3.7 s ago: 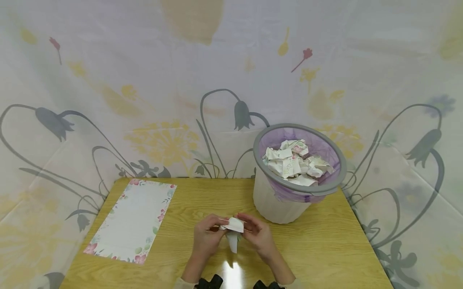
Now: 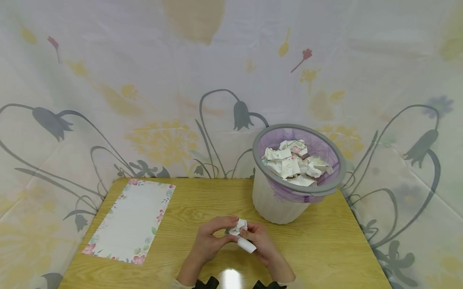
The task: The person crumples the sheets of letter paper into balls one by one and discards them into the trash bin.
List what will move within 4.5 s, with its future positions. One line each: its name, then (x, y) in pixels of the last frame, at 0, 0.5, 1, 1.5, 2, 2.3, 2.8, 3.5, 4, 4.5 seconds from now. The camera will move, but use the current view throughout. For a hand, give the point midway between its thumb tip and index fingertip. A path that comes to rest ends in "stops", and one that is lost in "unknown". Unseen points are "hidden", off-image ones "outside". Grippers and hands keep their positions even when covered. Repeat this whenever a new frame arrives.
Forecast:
crumpled white letter paper: (241, 232) (241, 231) (239, 228) (229, 224) (228, 225) (231, 224) (234, 221) (233, 229) (243, 226) (242, 227)
left hand: (239, 232) (240, 228) (242, 229) (228, 220) (226, 219) (231, 219) (236, 220) (236, 227) (246, 222) (245, 231)
right hand: (238, 226) (237, 224) (237, 223) (235, 222) (233, 231) (234, 228) (238, 223) (242, 224) (248, 220) (245, 221)

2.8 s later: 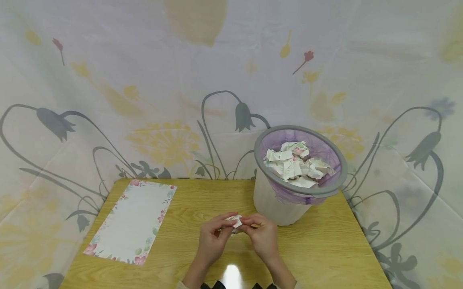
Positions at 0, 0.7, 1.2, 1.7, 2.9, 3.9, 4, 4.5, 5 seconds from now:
crumpled white letter paper: (235, 222) (234, 230) (244, 227) (244, 228) (231, 221) (227, 220) (227, 220) (225, 214) (234, 192)
left hand: (238, 222) (238, 228) (248, 223) (246, 233) (231, 226) (226, 224) (226, 224) (225, 218) (233, 196)
right hand: (239, 224) (243, 225) (249, 221) (247, 222) (285, 213) (350, 173) (349, 170) (340, 169) (340, 169)

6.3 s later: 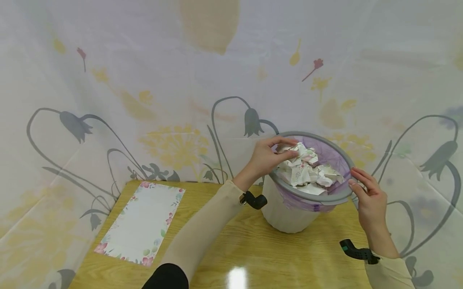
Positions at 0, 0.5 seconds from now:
crumpled white letter paper: (297, 151) (316, 145)
left hand: (298, 150) (319, 140)

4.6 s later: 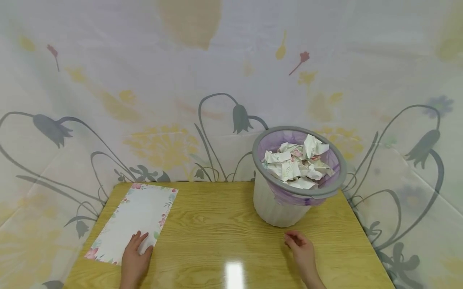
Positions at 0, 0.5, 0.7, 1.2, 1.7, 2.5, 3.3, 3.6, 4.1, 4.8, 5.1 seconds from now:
floral-bordered letter paper sheet: (134, 224) (150, 223) (163, 226) (200, 230) (216, 229) (219, 232) (213, 236) (213, 236) (216, 230) (223, 219) (221, 216)
left hand: (153, 239) (161, 247) (169, 253) (193, 256) (210, 255) (208, 246) (189, 232) (189, 232) (184, 224) (197, 222) (210, 227)
right hand: (287, 232) (266, 233) (264, 234) (259, 232) (254, 230) (252, 231) (251, 233) (251, 232) (257, 223) (255, 220) (250, 223)

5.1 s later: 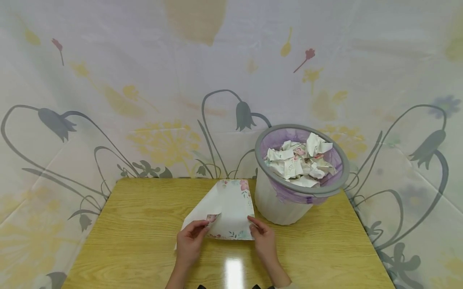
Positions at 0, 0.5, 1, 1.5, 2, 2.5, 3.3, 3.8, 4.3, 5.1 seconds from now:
floral-bordered letter paper sheet: (223, 213) (220, 221) (216, 228) (220, 223) (229, 212) (230, 209) (230, 213) (237, 221) (230, 216) (226, 221)
left hand: (211, 224) (214, 225) (178, 215) (186, 214) (220, 222) (230, 226) (227, 218) (238, 227) (224, 221) (228, 221)
right hand: (251, 220) (247, 220) (252, 225) (254, 222) (242, 219) (241, 218) (244, 220) (246, 219) (237, 223) (233, 225)

